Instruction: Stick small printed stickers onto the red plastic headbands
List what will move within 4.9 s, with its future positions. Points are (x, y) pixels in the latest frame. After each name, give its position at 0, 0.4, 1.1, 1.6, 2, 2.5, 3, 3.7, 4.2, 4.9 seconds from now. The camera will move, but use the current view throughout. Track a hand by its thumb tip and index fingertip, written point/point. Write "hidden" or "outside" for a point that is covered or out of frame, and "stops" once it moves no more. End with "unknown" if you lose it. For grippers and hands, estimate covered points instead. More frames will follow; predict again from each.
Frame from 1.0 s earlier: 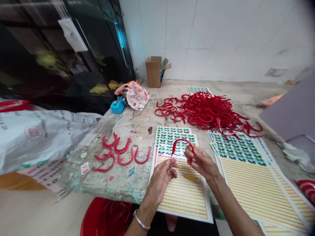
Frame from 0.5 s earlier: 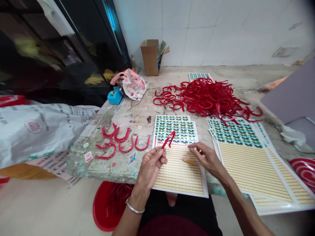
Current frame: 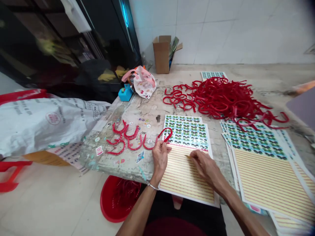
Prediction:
red plastic headband: (167, 130) (165, 129) (165, 129) (165, 129) (166, 128) (166, 128) (167, 129) (195, 135) (189, 126) (189, 136)
small yellow-handled tool: (188, 157) (171, 141) (172, 141) (172, 141) (173, 141) (173, 140) (263, 127) (209, 155) (197, 168) (203, 173)
red dotted sticker strip: (186, 146) (186, 146) (186, 146) (186, 146) (186, 146) (186, 146) (190, 151) (197, 158) (196, 149) (206, 152)
left hand: (166, 142)/(167, 144) (164, 142)/(165, 142) (164, 143)/(166, 141) (164, 143)/(166, 141) (165, 143)/(167, 142) (165, 143)/(167, 141) (166, 143)/(167, 142) (188, 150)/(192, 151) (183, 142)/(185, 142) (185, 151)/(187, 151)
right hand: (193, 158)/(191, 158) (173, 140)/(172, 141) (172, 141)/(171, 142) (172, 141)/(172, 142) (172, 141)/(172, 142) (171, 142)/(172, 143) (276, 126)/(261, 127) (200, 155)/(203, 154) (193, 169)/(194, 165) (206, 152)/(205, 152)

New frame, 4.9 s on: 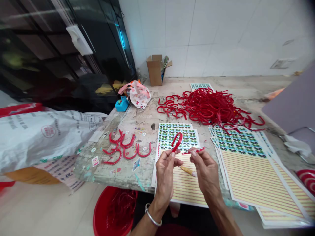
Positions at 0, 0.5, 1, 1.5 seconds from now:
red plastic headband: (178, 140) (182, 150) stops
red dotted sticker strip: (191, 152) (191, 145) (187, 148) (186, 149)
left hand: (175, 154)/(177, 153) (180, 159)/(184, 162) stops
right hand: (193, 153)/(192, 153) (185, 151)/(183, 150) stops

